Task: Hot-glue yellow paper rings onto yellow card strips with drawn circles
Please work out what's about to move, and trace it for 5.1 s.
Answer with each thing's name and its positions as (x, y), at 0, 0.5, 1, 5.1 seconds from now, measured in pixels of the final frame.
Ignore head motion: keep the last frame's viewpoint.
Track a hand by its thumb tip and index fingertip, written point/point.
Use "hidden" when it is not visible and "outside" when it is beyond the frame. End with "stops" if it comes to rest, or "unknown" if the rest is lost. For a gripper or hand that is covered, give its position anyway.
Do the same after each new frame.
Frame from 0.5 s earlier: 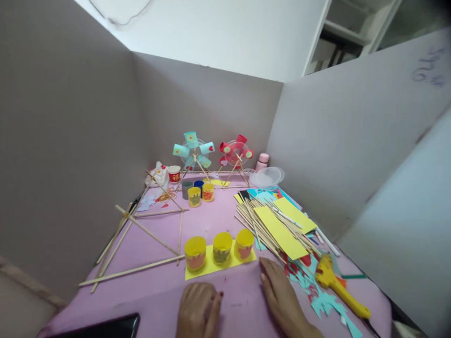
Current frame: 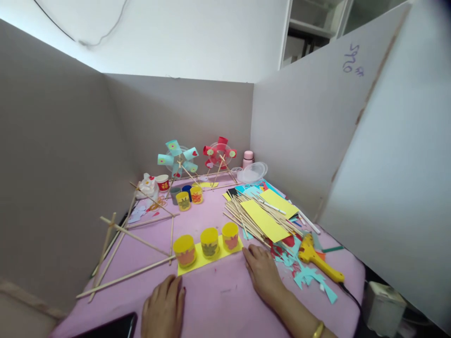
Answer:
yellow card strip with three glued rings: (209, 250) (209, 250) (215, 251) (215, 240)
left hand: (182, 290)/(182, 279) (173, 280)/(177, 284) (184, 271)/(187, 284) unknown
right hand: (251, 261)/(242, 251) (251, 253)/(247, 256) (244, 251)/(248, 259) (236, 217)/(238, 213)

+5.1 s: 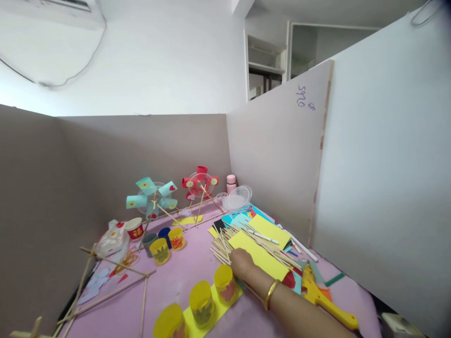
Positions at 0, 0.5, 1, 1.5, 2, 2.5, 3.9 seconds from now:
yellow card strip with three glued rings: (202, 310) (202, 310) (202, 310) (205, 323) (209, 316) (207, 310) (191, 286)
right hand: (228, 263)/(230, 256) (251, 244)/(252, 241) (250, 270)/(252, 278) (247, 300)/(250, 306) (245, 300)/(247, 306) unknown

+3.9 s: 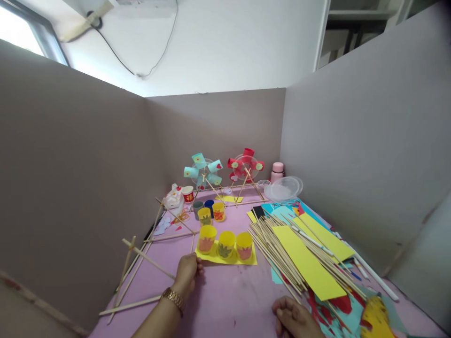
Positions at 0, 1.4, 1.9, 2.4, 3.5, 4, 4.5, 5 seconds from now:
yellow card strip with three glued rings: (226, 251) (222, 234) stops
plain yellow card strip: (307, 261) (307, 261) (307, 251) (246, 336) (222, 278) (222, 278) (228, 291) (232, 291)
yellow paper ring with green decoration: (204, 217) (204, 217) (204, 217) (204, 217) (204, 217) (198, 197) (219, 253) (216, 261)
yellow paper ring with red-orange decoration: (219, 211) (219, 211) (219, 211) (219, 211) (213, 214) (209, 202) (236, 253) (242, 251)

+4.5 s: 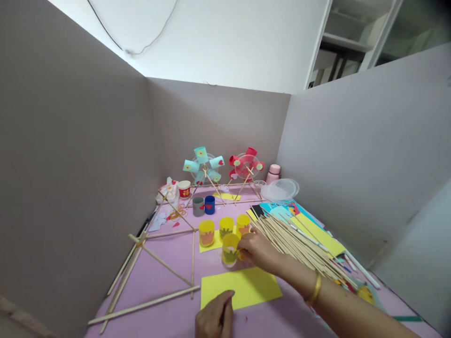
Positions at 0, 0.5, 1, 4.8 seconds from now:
yellow paper ring with red-orange decoration: (245, 250) (250, 248) (251, 244) (253, 241)
left hand: (226, 305)/(232, 295) (220, 291)/(220, 279) (227, 252)/(232, 257) unknown
right hand: (245, 253)/(241, 257) (260, 245)/(246, 239) (256, 241)/(245, 238) (309, 308)/(308, 312)

